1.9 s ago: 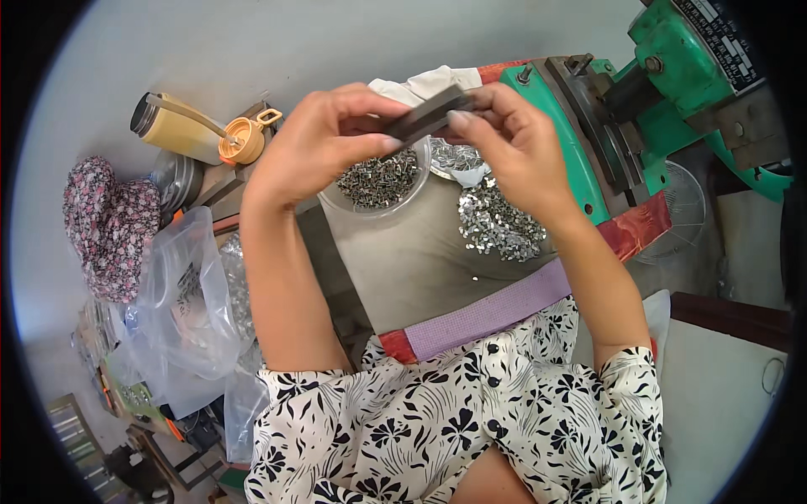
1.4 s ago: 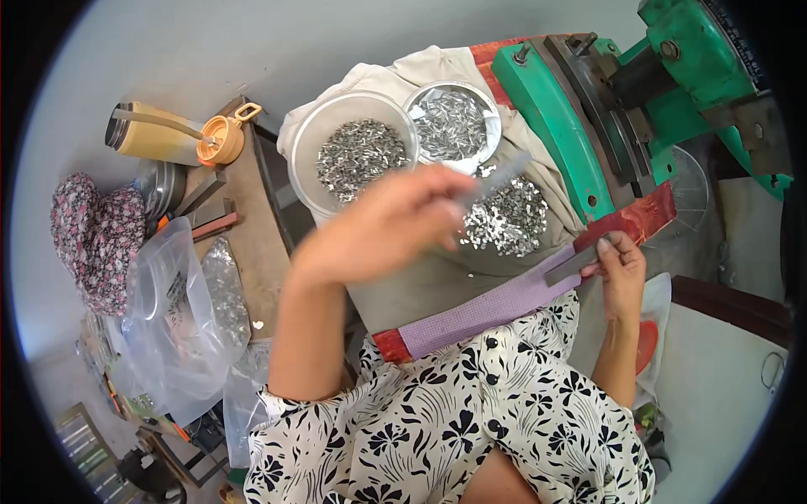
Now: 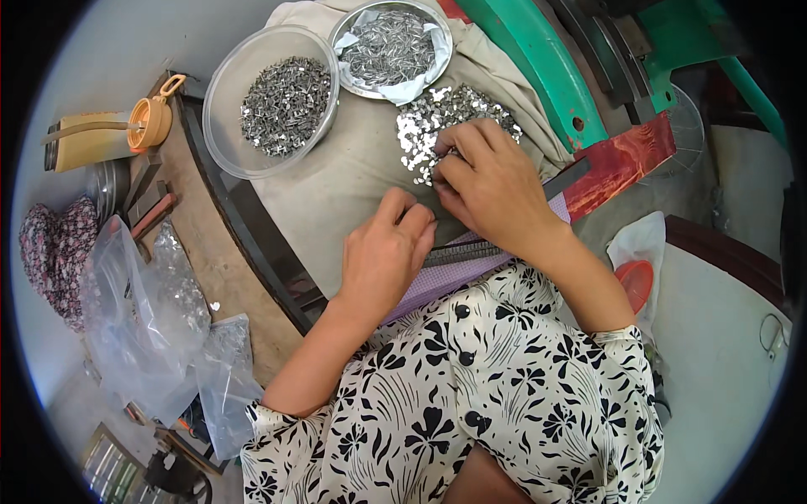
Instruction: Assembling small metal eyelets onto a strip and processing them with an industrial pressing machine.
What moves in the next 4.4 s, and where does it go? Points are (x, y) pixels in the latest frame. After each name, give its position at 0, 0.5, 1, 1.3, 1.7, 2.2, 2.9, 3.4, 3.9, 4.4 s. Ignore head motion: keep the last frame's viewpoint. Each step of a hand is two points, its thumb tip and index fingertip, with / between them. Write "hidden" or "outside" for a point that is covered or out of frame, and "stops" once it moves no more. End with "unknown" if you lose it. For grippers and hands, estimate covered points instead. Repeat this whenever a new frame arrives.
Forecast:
slotted metal jig strip: (456, 253) (456, 253) (446, 257) (460, 255) (455, 257) (441, 262) (459, 257) stops
left hand: (425, 228)/(421, 223) (406, 242)/(401, 238) (414, 275)/(411, 265) (419, 277)/(411, 256) (429, 276)/(422, 259) (427, 279)/(421, 261) (434, 278)/(427, 258) stops
right hand: (443, 186)/(448, 174) (443, 192)/(449, 180) (459, 241)/(458, 231) (436, 190)/(429, 179) (440, 209)/(439, 202) (453, 235)/(459, 227) (450, 198)/(455, 188) (455, 198)/(453, 188) (466, 196)/(463, 187) (467, 212)/(456, 202)

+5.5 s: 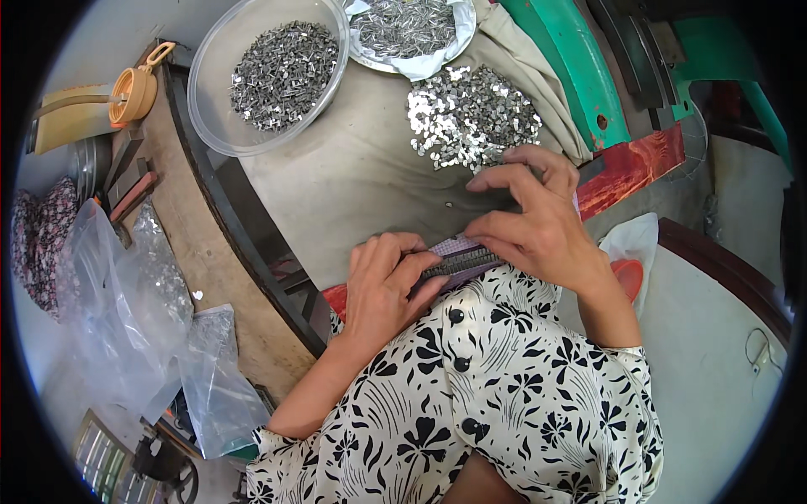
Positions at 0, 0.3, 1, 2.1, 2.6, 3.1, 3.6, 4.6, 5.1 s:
slotted metal jig strip: (459, 261) (457, 264) (461, 260) (449, 264) (471, 257) (471, 256) (475, 256) (464, 256) (466, 256)
left hand: (436, 283)/(431, 261) (438, 287)/(430, 261) (437, 284)/(430, 257) (443, 284)/(435, 262) (448, 279)/(442, 256) (449, 277)/(446, 257) (454, 277)/(447, 258) (445, 279)/(440, 252) (451, 278)/(448, 259)
right hand: (485, 238)/(480, 231) (477, 245)/(473, 240) (480, 229)/(473, 219) (474, 267)/(471, 258) (459, 181)/(456, 171) (478, 182)/(476, 173) (449, 175)/(456, 167) (455, 174)/(445, 167) (447, 183)/(451, 174)

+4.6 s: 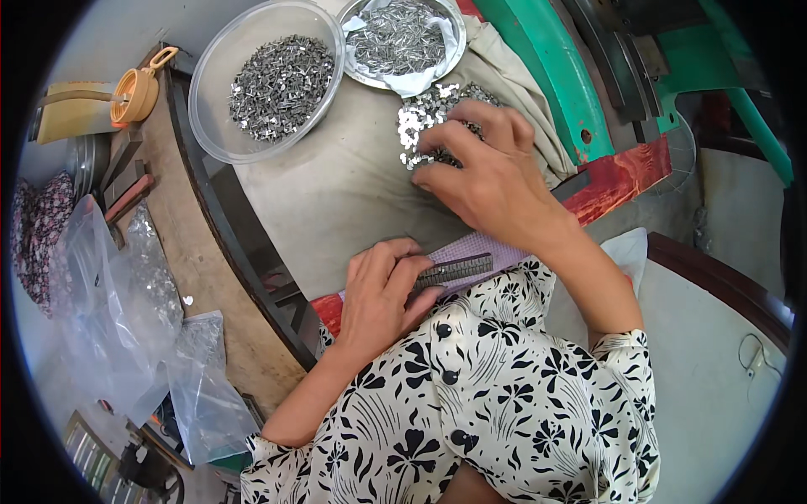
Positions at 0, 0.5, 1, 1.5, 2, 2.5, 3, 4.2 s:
left hand: (431, 293)/(426, 266) (437, 292)/(434, 272) (435, 292)/(430, 264) (431, 292)/(429, 280) (416, 266)/(416, 260) (374, 240)/(383, 222) (384, 242)/(388, 227) (436, 287)/(433, 274)
right hand: (442, 190)/(432, 183) (434, 198)/(437, 189) (464, 276)/(465, 266) (496, 209)/(496, 198) (468, 198)/(468, 189) (451, 197)/(454, 190) (486, 209)/(478, 202) (454, 222)/(454, 212)

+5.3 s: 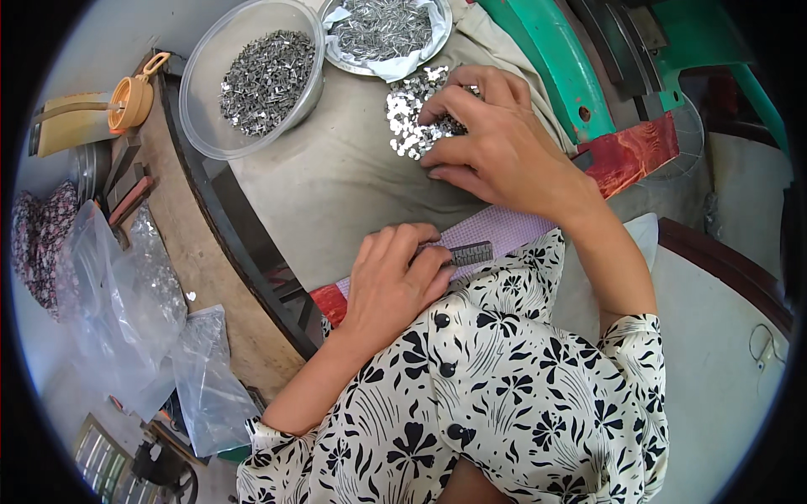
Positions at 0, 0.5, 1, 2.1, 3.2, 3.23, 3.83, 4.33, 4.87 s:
right hand: (445, 169)/(443, 162) (451, 182)/(449, 176) (484, 259)/(490, 246) (488, 236)/(486, 222) (472, 198)/(477, 188) (473, 197)/(478, 187) (475, 263)/(477, 255) (472, 207)/(473, 198) (479, 222)/(478, 216)

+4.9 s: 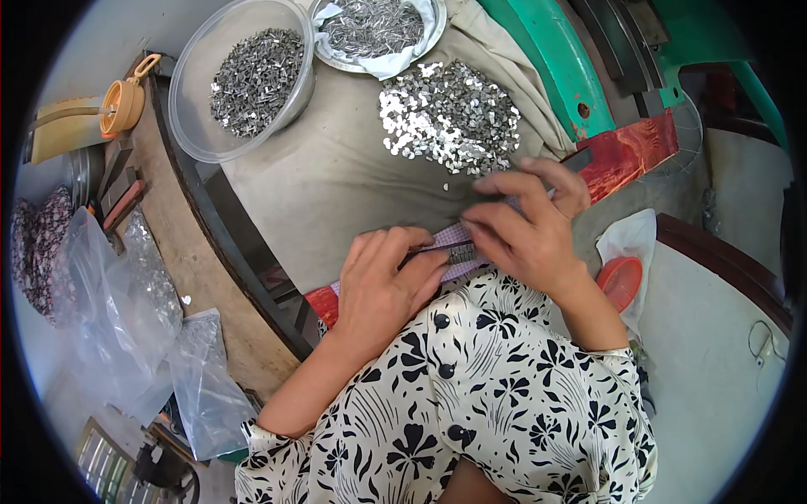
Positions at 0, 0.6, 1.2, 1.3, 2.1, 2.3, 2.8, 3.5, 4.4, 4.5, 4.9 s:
slotted metal jig strip: (454, 255) (457, 253) (468, 251) (466, 251) (440, 258) (439, 257) (444, 254) (437, 256) (426, 259) stops
left hand: (433, 272)/(433, 257) (435, 267)/(437, 254) (457, 262)/(454, 253) (455, 263)/(452, 255) (431, 277)/(426, 253) (421, 278)/(417, 256) (419, 273)/(424, 261) (419, 281)/(415, 257) (401, 283)/(391, 265) stops
right hand: (475, 222)/(473, 216) (470, 202)/(464, 192) (473, 203)/(477, 193) (486, 217)/(491, 207) (483, 263)/(482, 255) (486, 262)/(484, 254) (487, 264)/(485, 253) (473, 257)/(471, 251) (481, 253)/(480, 244) (478, 240)/(478, 229) (486, 188)/(485, 180)

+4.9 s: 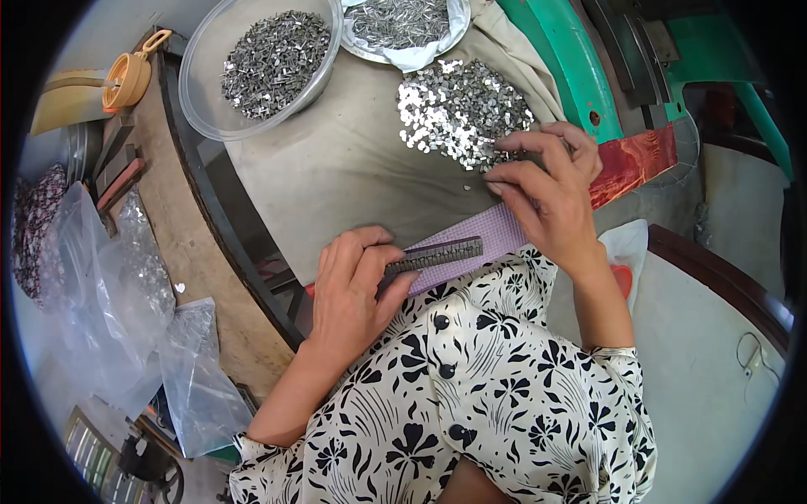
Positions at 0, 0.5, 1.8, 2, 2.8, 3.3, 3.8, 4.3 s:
slotted metal jig strip: (435, 255) (439, 254) (434, 256) (436, 256) (437, 255) (438, 230) stops
left hand: (407, 279)/(395, 260) (411, 278)/(400, 258) (385, 288)/(378, 260) (391, 286)/(387, 263) (381, 282)/(382, 259) (391, 258)/(387, 230) stops
right hand: (498, 188)/(499, 180) (485, 190)/(484, 180) (497, 260)/(486, 247) (497, 262)/(488, 245) (493, 256)/(491, 239) (495, 234)/(494, 216) (507, 149)/(509, 133) (394, 39)/(387, 26)

